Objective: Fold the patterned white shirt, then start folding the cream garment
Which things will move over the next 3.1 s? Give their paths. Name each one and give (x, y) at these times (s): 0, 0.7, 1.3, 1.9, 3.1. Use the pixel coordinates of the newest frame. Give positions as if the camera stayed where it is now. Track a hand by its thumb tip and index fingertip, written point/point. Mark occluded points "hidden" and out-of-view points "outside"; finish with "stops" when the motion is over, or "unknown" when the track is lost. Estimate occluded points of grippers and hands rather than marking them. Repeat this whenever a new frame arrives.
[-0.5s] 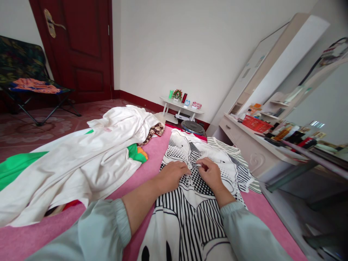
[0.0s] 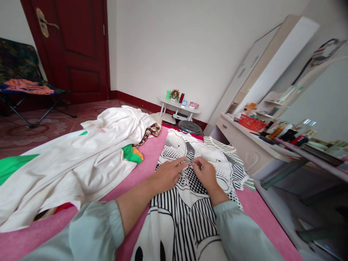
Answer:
white shirt with black pattern: (188, 194) (185, 197) (185, 197) (188, 218) (216, 256)
left hand: (179, 175)/(191, 164) (191, 178)/(193, 169) (192, 176)/(194, 166) (172, 173)/(173, 164) outside
right hand: (195, 164)/(194, 164) (198, 155)/(199, 165) (200, 155)/(195, 153) (195, 183)/(198, 170) outside

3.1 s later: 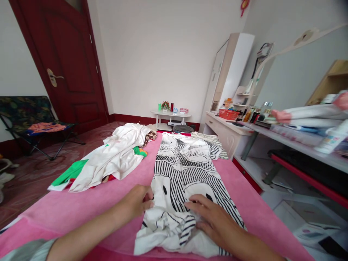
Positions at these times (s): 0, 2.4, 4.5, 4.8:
white shirt with black pattern: (186, 178) (187, 170) hidden (172, 167)
left hand: (155, 204)/(151, 203) (177, 161)/(173, 155) unknown
right hand: (202, 224)/(185, 208) (208, 141)/(208, 142) unknown

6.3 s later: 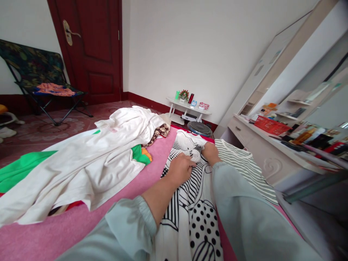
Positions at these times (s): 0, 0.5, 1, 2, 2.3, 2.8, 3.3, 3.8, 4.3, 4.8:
white shirt with black pattern: (190, 197) (190, 195) (187, 198) (198, 250) (203, 251) (201, 254) (194, 247) (193, 243) (191, 205) (190, 188)
left hand: (190, 166)/(198, 168) (186, 159)/(182, 146) (185, 156)/(181, 149) outside outside unknown

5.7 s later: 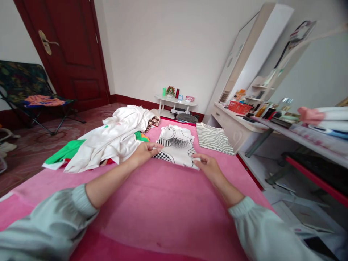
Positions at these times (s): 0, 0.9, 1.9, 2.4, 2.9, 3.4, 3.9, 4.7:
white shirt with black pattern: (176, 149) (176, 171) (171, 167) stops
left hand: (164, 151)/(164, 149) (180, 149)/(183, 145) (169, 132)/(167, 135) (171, 126)/(172, 126) (168, 132)/(170, 128) (161, 138)/(161, 138) (159, 135)/(162, 136) (171, 138)/(172, 135)
right hand: (194, 162)/(192, 157) (183, 146)/(180, 140) (179, 144)/(180, 140) stops

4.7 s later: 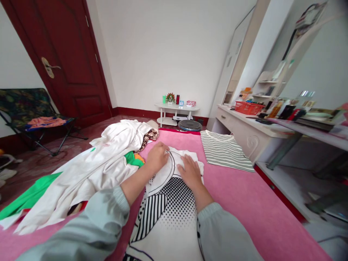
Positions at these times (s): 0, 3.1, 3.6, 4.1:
white shirt with black pattern: (170, 193) (164, 200) (170, 203) (167, 204)
left hand: (170, 156)/(171, 152) (141, 239)/(145, 216) (134, 200)/(141, 196) (150, 187)/(149, 175)

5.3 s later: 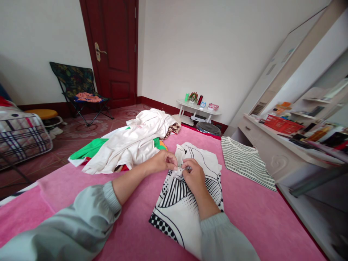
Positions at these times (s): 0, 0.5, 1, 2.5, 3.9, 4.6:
white shirt with black pattern: (189, 191) (189, 191) (189, 191) (190, 192) (187, 188) (184, 182)
left hand: (179, 170)/(176, 167) (173, 160)/(173, 162) (171, 169)/(172, 166) (174, 174)/(180, 172) (166, 221)/(158, 214) (158, 195)/(153, 193)
right hand: (186, 171)/(182, 169) (186, 170)/(182, 169) (186, 170)/(182, 168) (194, 166)/(192, 163) (174, 153)/(180, 153) unknown

